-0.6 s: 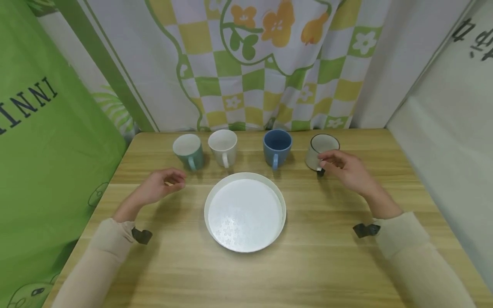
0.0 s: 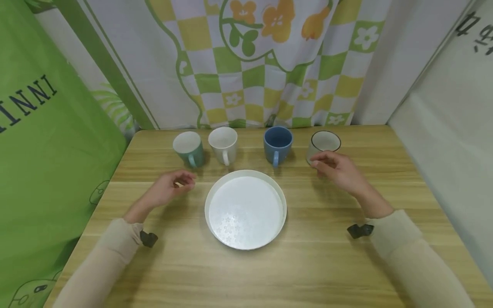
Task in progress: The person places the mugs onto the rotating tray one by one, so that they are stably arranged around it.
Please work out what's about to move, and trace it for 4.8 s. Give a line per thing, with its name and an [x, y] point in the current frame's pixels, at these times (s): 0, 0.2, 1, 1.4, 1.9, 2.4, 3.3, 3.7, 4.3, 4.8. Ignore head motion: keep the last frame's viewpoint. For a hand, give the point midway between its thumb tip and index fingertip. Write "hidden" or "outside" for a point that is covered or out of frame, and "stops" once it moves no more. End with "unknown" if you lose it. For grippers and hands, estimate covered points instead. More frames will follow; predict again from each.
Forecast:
left hand: [199, 182] [200, 185] [211, 192] stops
right hand: [314, 161] [311, 162] [306, 165] [298, 166] [290, 163] [285, 160] [279, 159] [277, 160] [279, 160] [282, 160]

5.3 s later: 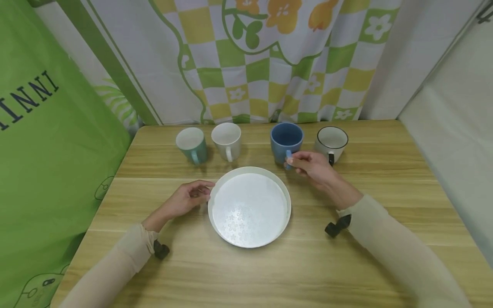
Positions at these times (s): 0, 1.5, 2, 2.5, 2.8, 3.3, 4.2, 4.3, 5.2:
blue mug: [286, 142] [271, 164] [265, 168] [262, 172] [260, 173] [260, 172] [259, 173] [260, 173] [255, 172]
right hand: [292, 160] [284, 186] [279, 192] [277, 192] [276, 193] [276, 193] [281, 188] [283, 186] [293, 179]

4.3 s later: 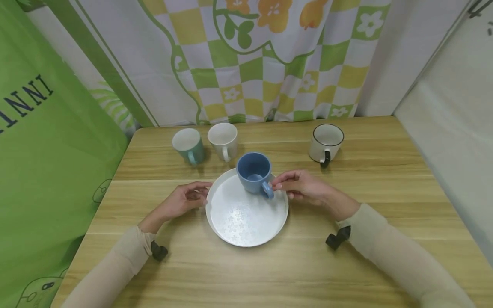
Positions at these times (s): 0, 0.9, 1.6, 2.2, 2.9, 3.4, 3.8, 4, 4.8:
blue mug: [254, 173] [250, 172] [245, 172] [240, 172] [237, 173] [234, 174] [231, 175] [231, 175] [228, 177]
right hand: [277, 185] [287, 179] [291, 177] [294, 176] [300, 172] [306, 170] [314, 167] [316, 166] [329, 159]

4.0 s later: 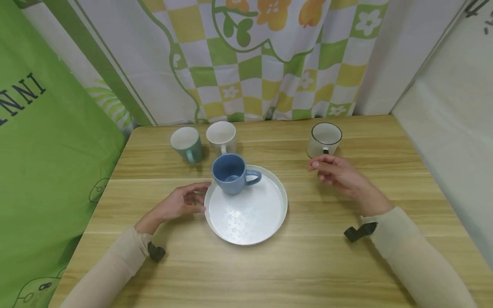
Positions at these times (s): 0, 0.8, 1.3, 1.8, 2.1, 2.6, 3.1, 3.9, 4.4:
blue mug: [230, 174] [227, 176] [225, 177] [224, 178] stops
right hand: [315, 164] [327, 157] [334, 154] [336, 154] [334, 155] [332, 155] [328, 155] stops

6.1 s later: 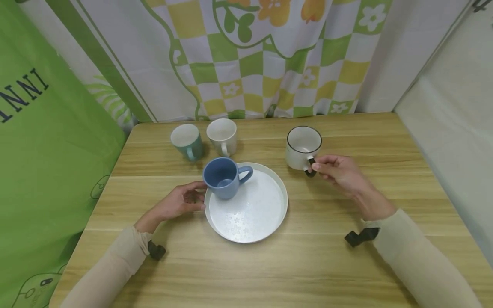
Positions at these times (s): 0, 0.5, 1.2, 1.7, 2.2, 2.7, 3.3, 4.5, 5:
white mug with black rim and handle: [303, 148] [294, 155] [278, 163] [269, 169] [265, 172] [264, 176] stops
right hand: [314, 166] [307, 172] [296, 182] [289, 187] [285, 191] stops

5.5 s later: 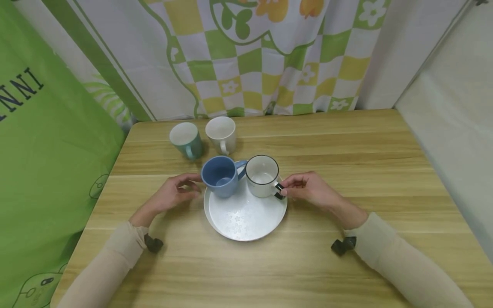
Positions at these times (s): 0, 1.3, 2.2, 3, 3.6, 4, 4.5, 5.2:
left hand: [205, 186] [192, 164] [190, 157] [193, 155] stops

